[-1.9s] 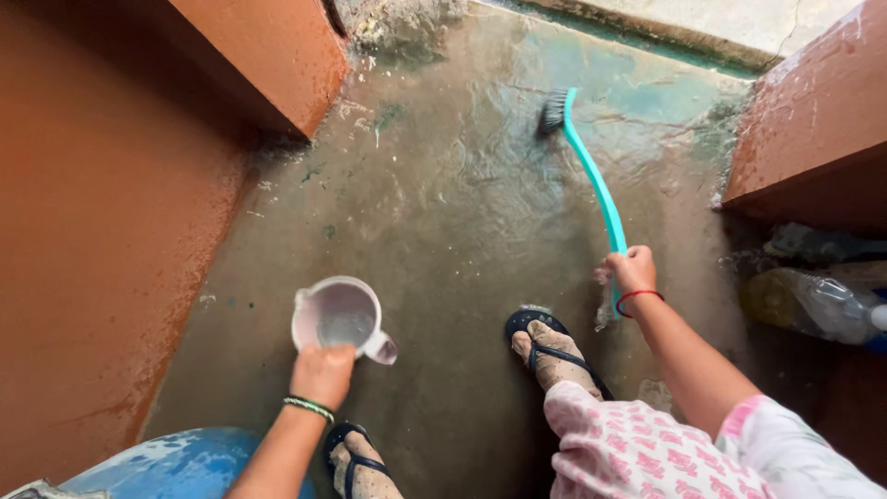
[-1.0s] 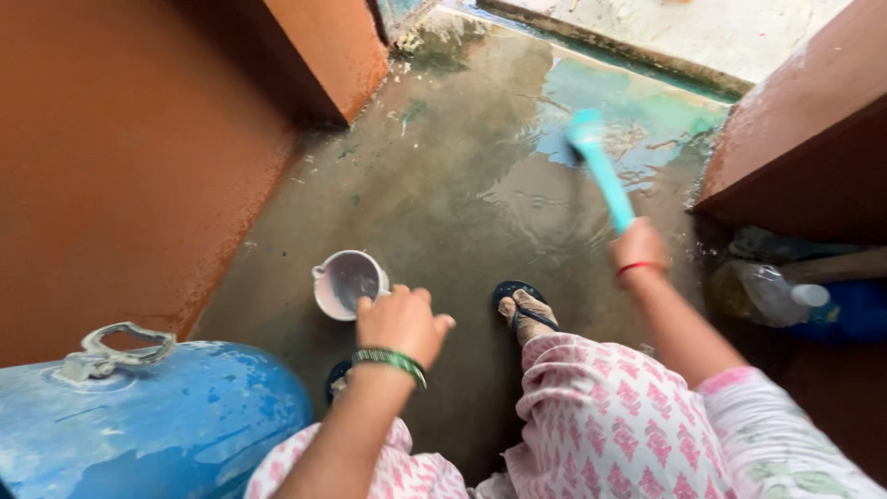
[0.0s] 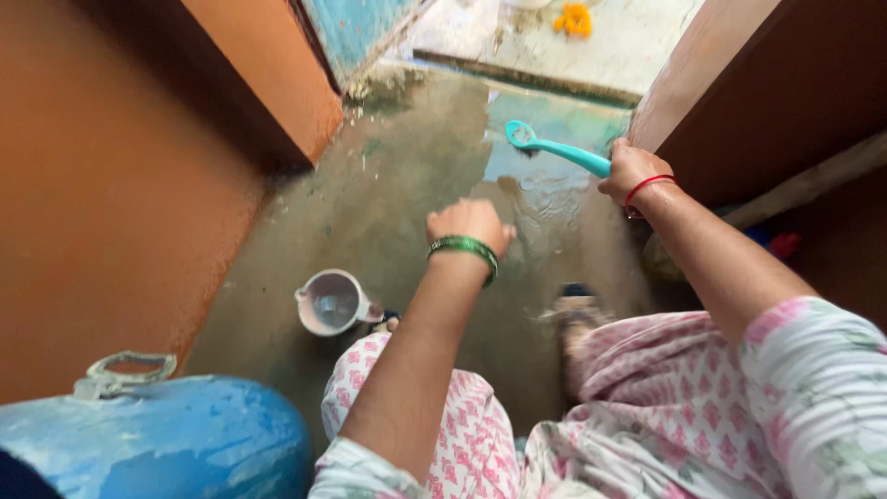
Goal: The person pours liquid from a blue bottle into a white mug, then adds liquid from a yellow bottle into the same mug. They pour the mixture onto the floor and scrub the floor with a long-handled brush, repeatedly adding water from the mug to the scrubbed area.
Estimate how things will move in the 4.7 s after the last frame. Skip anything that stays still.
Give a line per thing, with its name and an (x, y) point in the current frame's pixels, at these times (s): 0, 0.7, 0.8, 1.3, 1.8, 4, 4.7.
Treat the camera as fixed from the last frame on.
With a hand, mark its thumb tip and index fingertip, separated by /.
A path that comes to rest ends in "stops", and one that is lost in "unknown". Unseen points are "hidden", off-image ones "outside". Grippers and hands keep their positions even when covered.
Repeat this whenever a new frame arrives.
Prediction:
turquoise long-handled scrub brush: (571, 154) (464, 181) (551, 142) (533, 119) (470, 126) (382, 219) (494, 230)
left hand: (511, 225)/(482, 218) (482, 227)/(460, 227) (481, 239)/(456, 233) (472, 241)/(443, 229) (437, 214)/(403, 174) (454, 225)/(417, 195) (454, 258)/(419, 242)
right hand: (605, 182)/(619, 162) (503, 224)/(509, 222) (553, 194)/(565, 190) (542, 171)/(553, 166) (495, 176)/(501, 169) (446, 244)/(446, 236) (518, 277)/(535, 280)

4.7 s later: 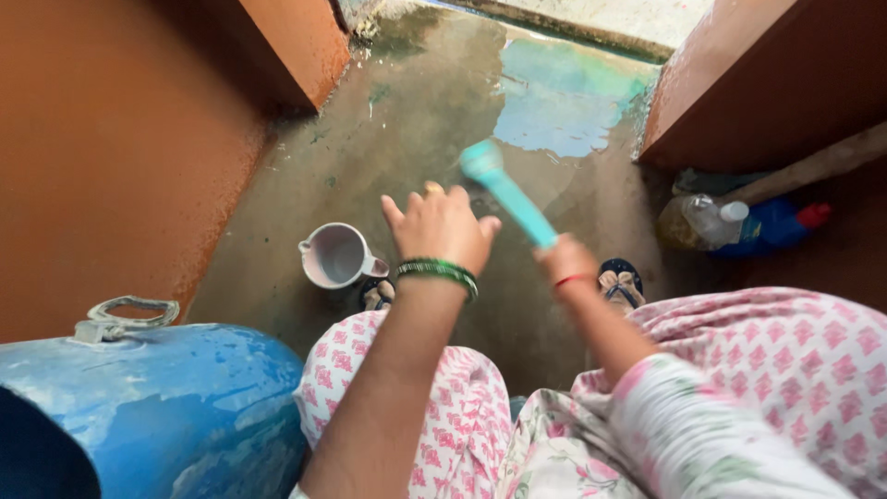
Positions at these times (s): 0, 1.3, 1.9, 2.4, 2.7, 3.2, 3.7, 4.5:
turquoise long-handled scrub brush: (517, 204) (610, 157) (580, 129) (573, 120) (415, 169) (502, 141) (586, 163) (478, 284)
left hand: (488, 226)/(451, 208) (524, 225)/(496, 204) (512, 221)/(480, 197) (493, 219)/(459, 190) (494, 206)/(460, 169) (477, 182)/(447, 146) (446, 185)/(417, 151) (464, 200)/(415, 162)
right hand: (538, 253)/(555, 257) (579, 200)/(593, 207) (559, 176)/(575, 182) (551, 166)/(564, 171) (461, 196)/(461, 187) (510, 191)/(516, 189) (568, 213)/(583, 220) (519, 310)/(533, 302)

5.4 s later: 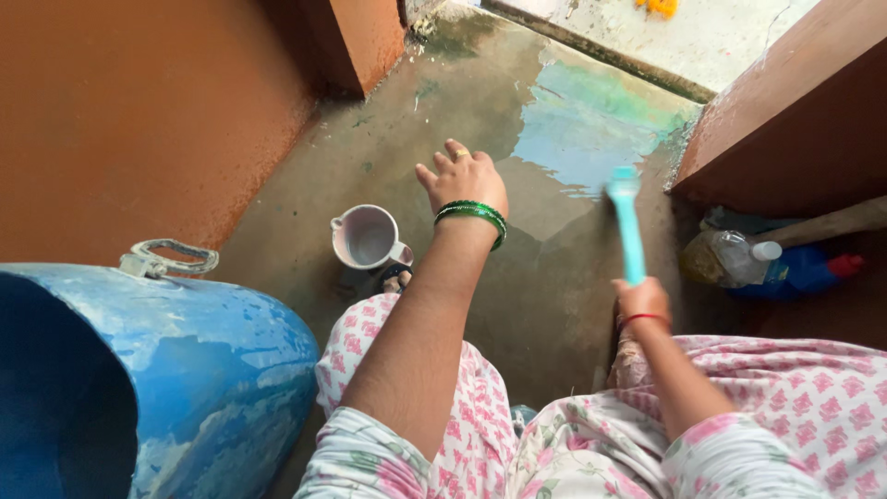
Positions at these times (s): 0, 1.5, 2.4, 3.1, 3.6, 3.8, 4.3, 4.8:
turquoise long-handled scrub brush: (629, 234) (445, 221) (611, 150) (623, 124) (644, 115) (524, 106) (565, 90) (513, 99)
left hand: (485, 181)/(470, 153) (522, 190)/(497, 162) (525, 195)/(509, 173) (531, 216)/(501, 175) (524, 211)/(493, 171) (522, 200)/(488, 163) (508, 192)/(482, 160) (478, 170)/(460, 152)
right hand: (606, 284)/(625, 292) (520, 242)/(532, 242) (588, 202)/(596, 203) (602, 168)/(606, 169) (621, 149)/(621, 153) (542, 157)/(546, 158) (561, 132)/(565, 135) (527, 149)/(532, 148)

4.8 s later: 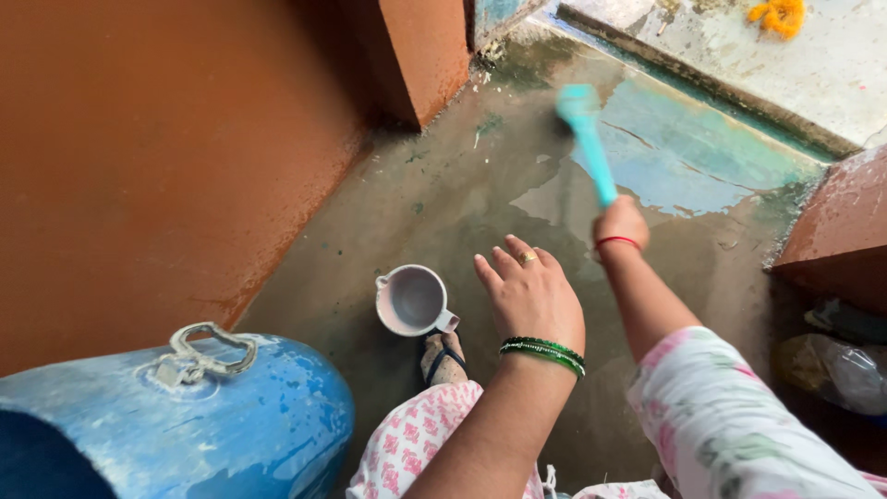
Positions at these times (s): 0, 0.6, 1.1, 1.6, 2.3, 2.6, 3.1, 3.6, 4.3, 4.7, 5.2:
turquoise long-handled scrub brush: (593, 152) (632, 226) (570, 229) (566, 353) (657, 332) (630, 338) (705, 355) (738, 339) (711, 311) (628, 274) (564, 343)
left hand: (549, 275)/(529, 246) (586, 299)/(565, 273) (598, 306)/(574, 279) (589, 316)/(559, 285) (604, 326)/(565, 292) (599, 322)/(560, 288) (570, 310)/(535, 282) (560, 308)/(523, 274) (571, 302)/(533, 267) (583, 305)/(547, 268) (586, 302)/(549, 269)
right hand: (604, 211)/(609, 210) (632, 283)/(643, 279) (623, 343)/(637, 337) (602, 384)/(605, 379) (683, 418)/(692, 414) (650, 426)/(660, 419) (691, 425)/(703, 421) (709, 405)/(714, 403) (671, 362)/(696, 373) (629, 333)/(643, 341) (600, 413)/(618, 414)

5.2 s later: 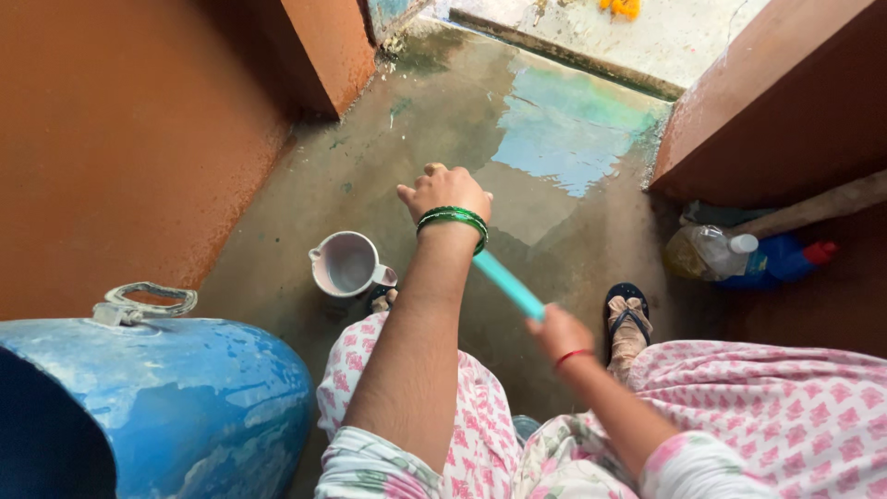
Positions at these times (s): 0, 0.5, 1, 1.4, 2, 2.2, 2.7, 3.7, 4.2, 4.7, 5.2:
turquoise long-handled scrub brush: (496, 272) (485, 305) (494, 301) (612, 249) (632, 219) (510, 256) (566, 196) (504, 166) (374, 233) (408, 270) (493, 232)
white plastic mug with spout: (345, 265) (345, 265) (345, 265) (345, 265) (345, 265) (345, 265) (345, 265) (348, 269) (341, 319) (331, 325) (327, 332)
left hand: (485, 197)/(454, 182) (482, 205)/(451, 193) (468, 203)/(437, 193) (470, 205)/(439, 195) (483, 201)/(452, 186) (502, 208)/(470, 191) (512, 238)/(489, 219) (365, 276)/(357, 257) (358, 342)/(360, 348) (377, 316)/(364, 315) (242, 306)/(210, 292)
right hand: (535, 321)/(551, 320) (541, 350)/(560, 348) (534, 347)/(550, 345) (594, 299)/(611, 310) (608, 262)/(624, 273) (517, 295)/(533, 294) (555, 244)/(569, 252) (520, 212)/(535, 216) (434, 251)/(447, 247) (464, 288)/(472, 286) (516, 276)/(523, 267)

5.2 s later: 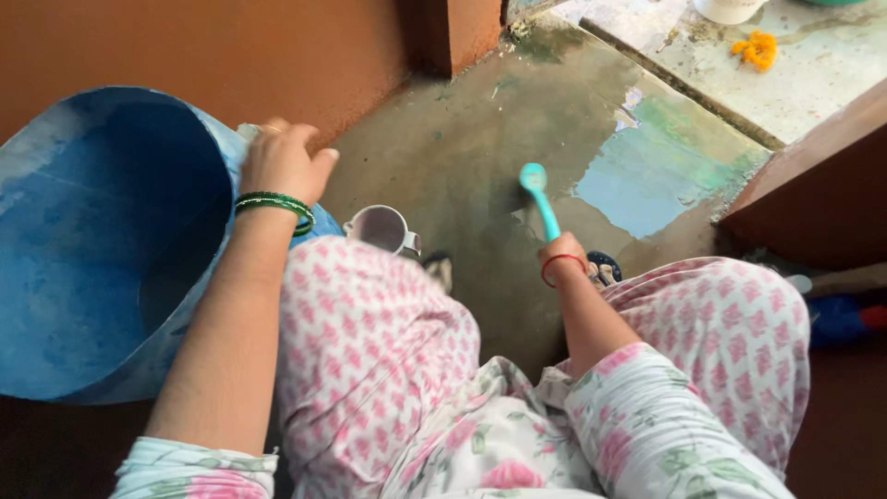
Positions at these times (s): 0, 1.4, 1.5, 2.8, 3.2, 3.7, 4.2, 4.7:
turquoise long-handled scrub brush: (545, 209) (478, 134) (495, 124) (385, 151) (433, 106) (449, 127) (470, 166) (451, 193)
left hand: (330, 156)/(311, 139) (338, 163)/(303, 137) (335, 163)/(301, 135) (355, 168)/(319, 143) (357, 172)/(321, 145) (345, 170)/(324, 148) (328, 155)/(327, 151) (343, 169)/(334, 155)
right hand: (550, 255)/(560, 251) (486, 172)/(503, 177) (484, 169)/(503, 172) (419, 190)/(433, 183) (439, 150)/(458, 146) (465, 169)/(482, 170) (492, 209)/(505, 213) (485, 238)/(497, 239)

